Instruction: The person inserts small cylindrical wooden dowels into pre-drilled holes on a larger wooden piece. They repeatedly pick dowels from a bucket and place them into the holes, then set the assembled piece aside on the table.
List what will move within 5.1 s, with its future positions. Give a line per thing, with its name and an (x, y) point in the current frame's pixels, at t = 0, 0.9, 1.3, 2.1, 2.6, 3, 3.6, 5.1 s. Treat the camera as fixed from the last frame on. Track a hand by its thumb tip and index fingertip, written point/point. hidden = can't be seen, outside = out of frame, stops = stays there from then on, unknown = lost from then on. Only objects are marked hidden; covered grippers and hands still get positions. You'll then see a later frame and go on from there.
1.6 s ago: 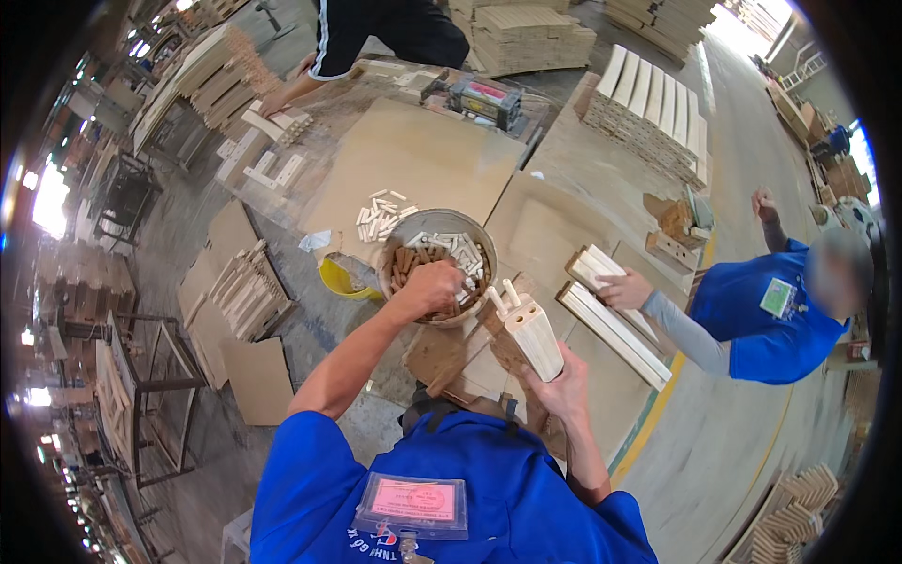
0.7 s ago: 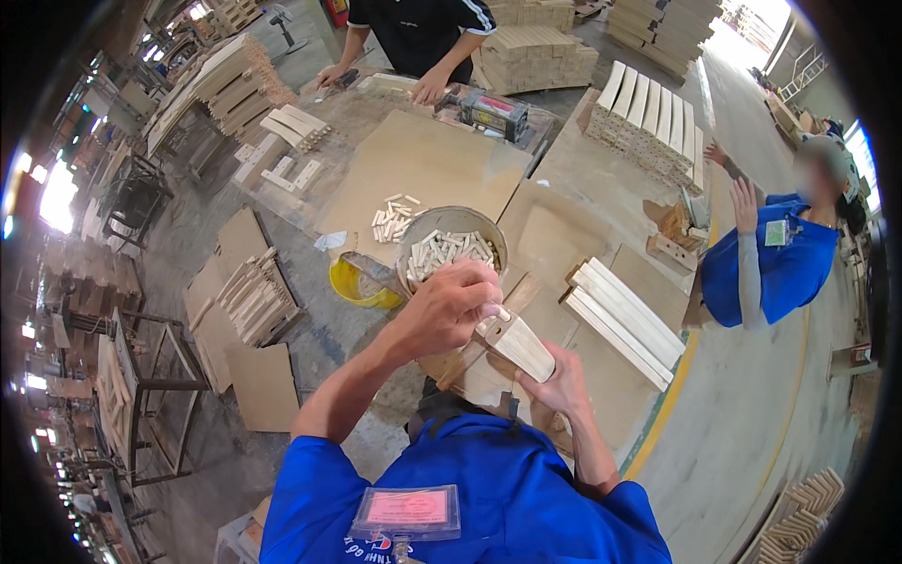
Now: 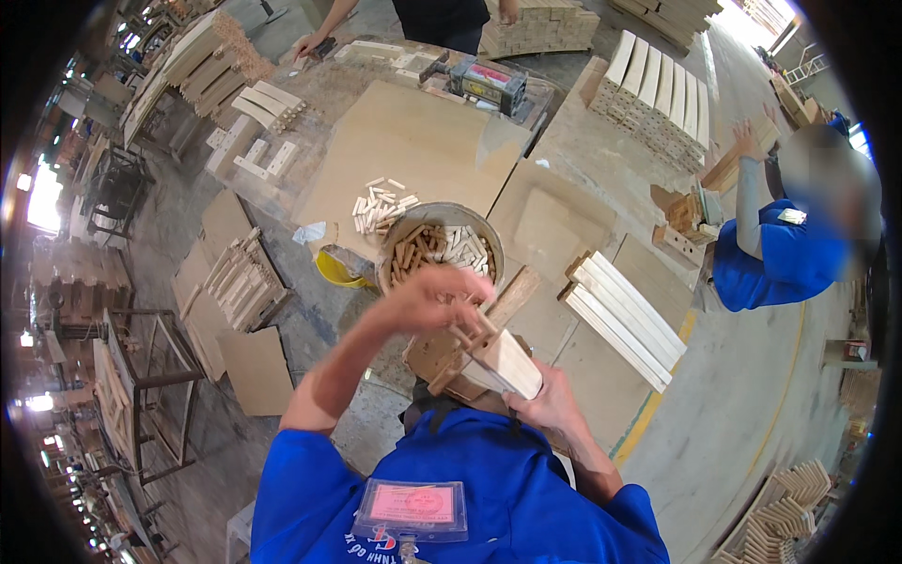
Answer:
pair of curved drilled wooden rails: (507, 362) (529, 352) (526, 351) (539, 347) (537, 349) (526, 347) (522, 346) (578, 343)
brown wooden striking stick: (483, 331) (483, 331) (483, 331) (483, 331) (483, 331) (483, 331) (483, 331) (519, 292)
small wooden dowel: hidden (452, 266) (450, 305) hidden hidden hidden hidden hidden
small wooden dowel: hidden hidden hidden hidden (460, 276) (494, 337) (493, 327) hidden
left hand: (477, 308)/(484, 298) (445, 274)/(461, 247) (437, 293)/(437, 289) (466, 269)/(458, 260) (454, 268)/(458, 269) (491, 335)/(488, 325) (498, 322)/(494, 311) (424, 352)/(421, 325)
right hand: (509, 395)/(512, 365) (522, 390)/(530, 358) (520, 390)/(527, 358) (532, 384)/(538, 353) (528, 384)/(537, 353) (518, 378)/(527, 345) (523, 366)/(533, 337) (566, 368)/(571, 333)

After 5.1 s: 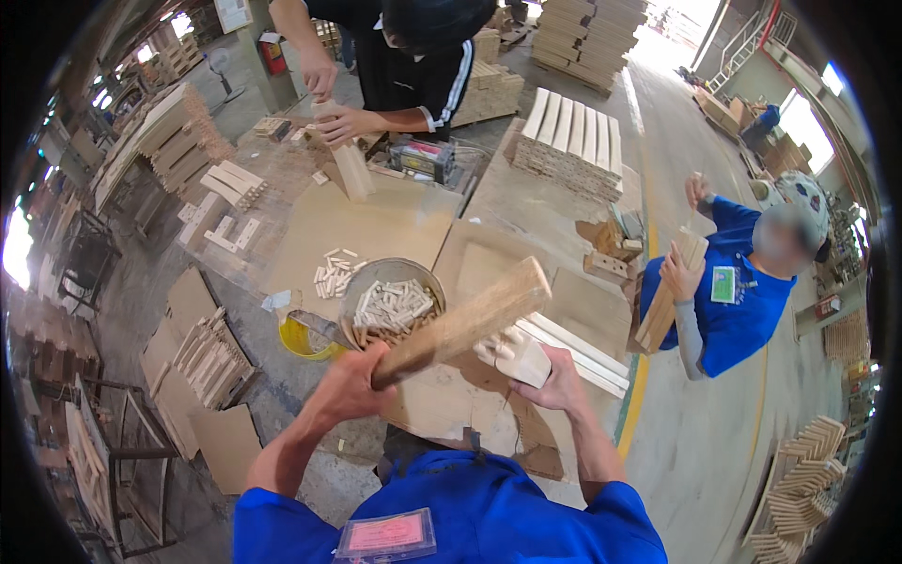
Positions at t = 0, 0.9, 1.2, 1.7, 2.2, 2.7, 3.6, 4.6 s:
pair of curved drilled wooden rails: (523, 360) (470, 219) stops
pair of curved drilled wooden rails: (578, 364) (578, 364) (578, 364) (578, 364) (565, 365) (542, 385) (478, 408) (542, 358)
brown wooden striking stick: (462, 323) (422, 385) stops
small wooden dowel: hidden hidden hidden hidden hidden (432, 326) (446, 387) (541, 314)
left hand: (387, 381)/(383, 358) (412, 423)/(399, 402) (414, 383)/(409, 367) (411, 341)/(394, 330) (390, 326)/(391, 320) (429, 328)/(431, 323) (437, 395)/(442, 387) (418, 304)/(419, 301)
right hand: (516, 383)/(515, 352) (474, 256)/(477, 227) (552, 364)/(556, 337) (539, 369)/(550, 343) (541, 366)/(549, 343) (523, 398)/(518, 370) (489, 435)/(482, 395) (526, 403)/(525, 347)

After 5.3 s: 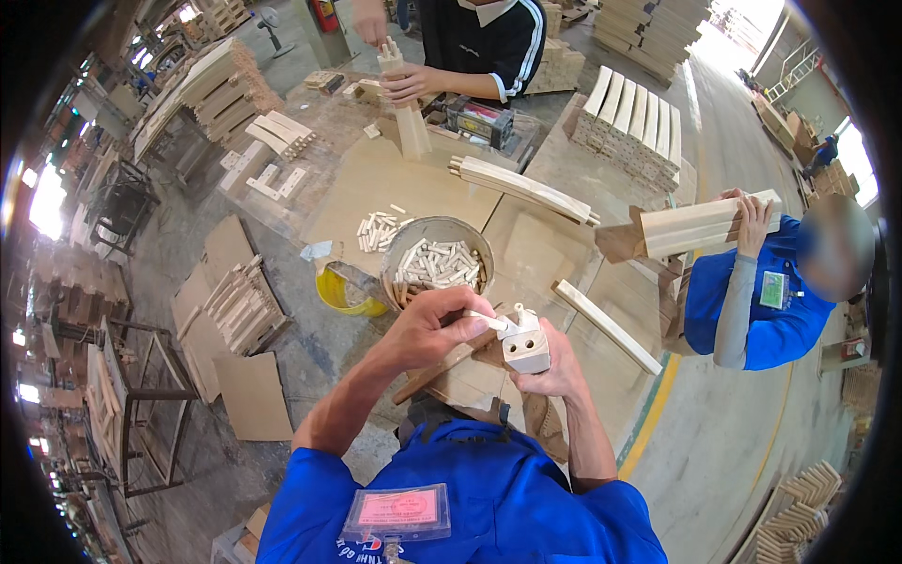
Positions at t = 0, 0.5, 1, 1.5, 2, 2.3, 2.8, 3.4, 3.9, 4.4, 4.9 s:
pair of curved drilled wooden rails: (526, 348) (514, 349) (514, 342) (510, 348) (534, 332) (558, 345) (536, 343) (517, 345) (546, 331) (531, 335) (514, 336)
small wooden dowel: (521, 313) hidden hidden hidden (531, 289) (561, 301) (538, 300) (508, 310) (550, 288) (527, 292) (500, 297)
small wooden dowel: (488, 320) (490, 319) (495, 304) (489, 312) (512, 292) (543, 300) (520, 301) (493, 309) (533, 287) (512, 293) hidden
small wooden dowel: hidden hidden hidden hidden hidden hidden (496, 319) (486, 317) (529, 305) (507, 308) hidden
small wooden dowel: hidden hidden hidden hidden hidden hidden hidden hidden hidden (460, 256) (494, 325)
left hand: (483, 325)/(489, 318) (477, 320)/(475, 320) (487, 310)/(481, 307) (482, 322)/(473, 319) (475, 272)/(470, 266) (471, 269)/(464, 268) (485, 306)/(491, 304) (496, 323)/(494, 318) (473, 268)/(470, 268) (459, 267)/(464, 257) (472, 335)/(489, 318)
right hand: (516, 376)/(518, 335) (516, 378)/(517, 334) (515, 370)/(520, 328) (509, 381)/(513, 339) (521, 368)/(532, 332) (539, 375)/(553, 331) (520, 370)/(538, 336) (509, 368)/(526, 333) (529, 353)/(550, 326) (520, 365)/(540, 334) (508, 367)/(527, 328)

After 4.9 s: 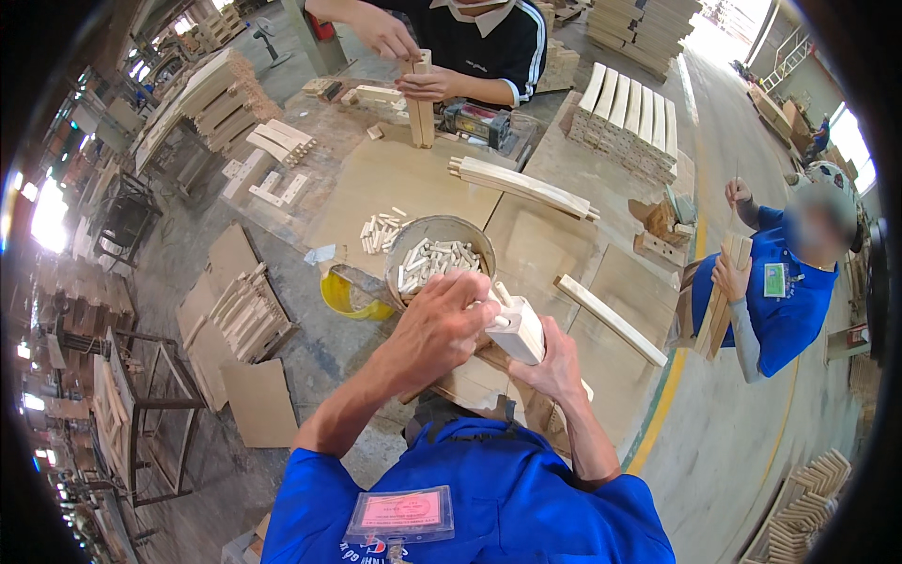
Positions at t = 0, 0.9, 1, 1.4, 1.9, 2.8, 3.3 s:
pair of curved drilled wooden rails: (519, 331) (538, 351) (562, 358) (588, 369) (570, 367) (608, 329) (545, 295)
brown wooden striking stick: (451, 361) (451, 361) (451, 361) (476, 339) (494, 290) (480, 337) (480, 337)
left hand: (476, 329)/(492, 312) (483, 309)/(480, 295) (467, 337)/(461, 325) (466, 365)/(456, 343) (442, 345)/(439, 316) (520, 373)/(505, 320) (568, 328)/(564, 278)
right hand: (514, 362)/(531, 323) (527, 386)/(533, 342) (541, 390)/(547, 343) (562, 393)/(569, 343) (550, 399)/(551, 350) (676, 336)/(667, 318) (557, 372)/(580, 350)

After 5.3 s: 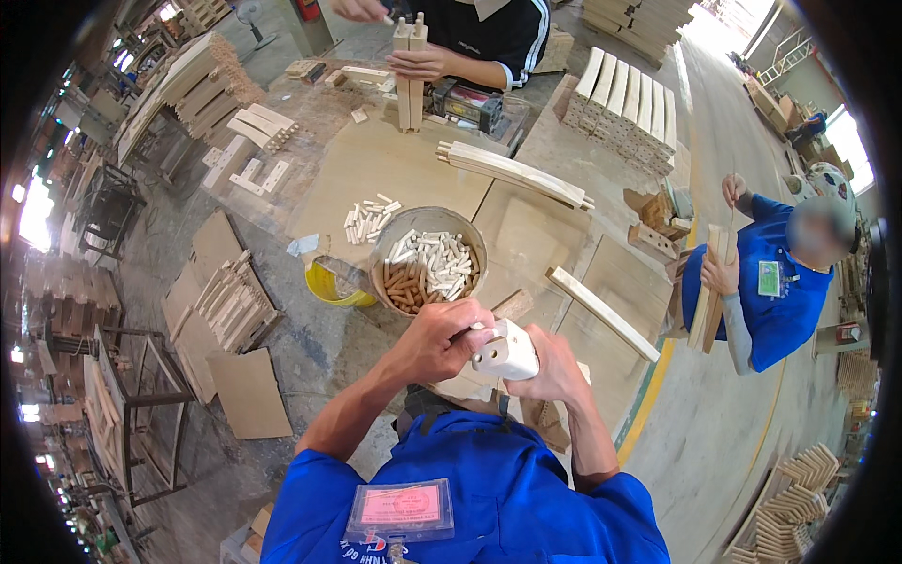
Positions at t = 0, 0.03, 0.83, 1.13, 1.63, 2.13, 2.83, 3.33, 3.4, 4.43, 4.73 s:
pair of curved drilled wooden rails: (509, 354) (508, 354) (532, 344) (533, 351) (502, 363) (512, 339) (507, 347) (498, 357) (497, 355) (496, 347) (491, 357)
small wooden dowel: (481, 329) (478, 328) (526, 307) (530, 315) (483, 336) (504, 300) (496, 312) (485, 329) (481, 325) (478, 313) hidden
small wooden dowel: hidden hidden hidden (477, 281) (464, 342) (488, 304) (483, 317) (472, 331) (470, 327) hidden hidden
left hand: (489, 333)/(489, 325) (488, 334)/(488, 325) (458, 271)/(454, 268) (467, 294)/(475, 282) (466, 353)/(461, 349) (440, 274)/(436, 270) (469, 323)/(469, 320) (466, 347)/(462, 341) (466, 345)/(462, 340) (460, 336)/(469, 326) (452, 346)/(458, 335)
right hand: (508, 381)/(516, 342) (509, 383)/(515, 343) (523, 379)/(534, 340) (521, 386)/(534, 348) (501, 392)/(513, 355) (504, 376)/(518, 341) (501, 374)/(518, 342) (498, 382)/(514, 352) (495, 382)/(512, 351) (497, 380)/(514, 347) (496, 390)/(506, 355)

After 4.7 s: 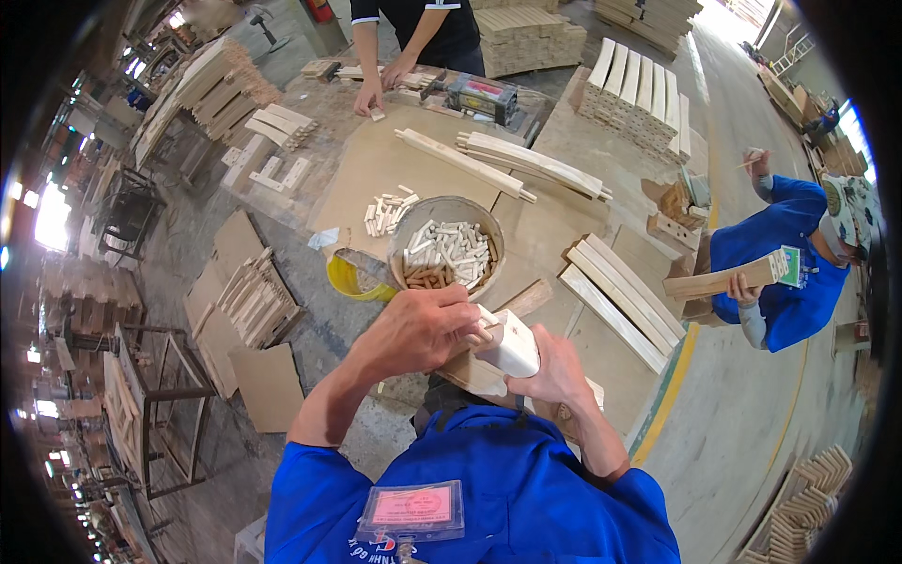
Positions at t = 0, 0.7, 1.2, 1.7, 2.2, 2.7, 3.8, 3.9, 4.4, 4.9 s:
pair of curved drilled wooden rails: (510, 344) (595, 354) (610, 370) (565, 232) (511, 157) stops
pair of curved drilled wooden rails: (616, 312) (616, 312) (616, 312) (616, 312) (618, 310) (620, 308) (602, 321) (602, 321) (601, 325) (622, 303)
brown wooden striking stick: (499, 320) (501, 317) (374, 210) (473, 273) (482, 353) (473, 337) stops
left hand: (469, 329)/(475, 318) (509, 346)/(502, 331) (465, 318)/(460, 281) (464, 330)/(454, 298) (478, 375)/(466, 358) (475, 361)/(467, 333) (487, 346)/(483, 331) (488, 347)/(486, 332) (452, 265)/(450, 263) (472, 244)/(472, 235)
right hand: (514, 377)/(525, 342) (573, 384)/(586, 344) (585, 406)/(588, 357) (567, 281)/(582, 238) (470, 166)/(475, 131) (607, 297)/(611, 272) (577, 326)/(586, 306) (579, 324)/(584, 303) (564, 323)/(575, 293) (598, 331)/(611, 293)

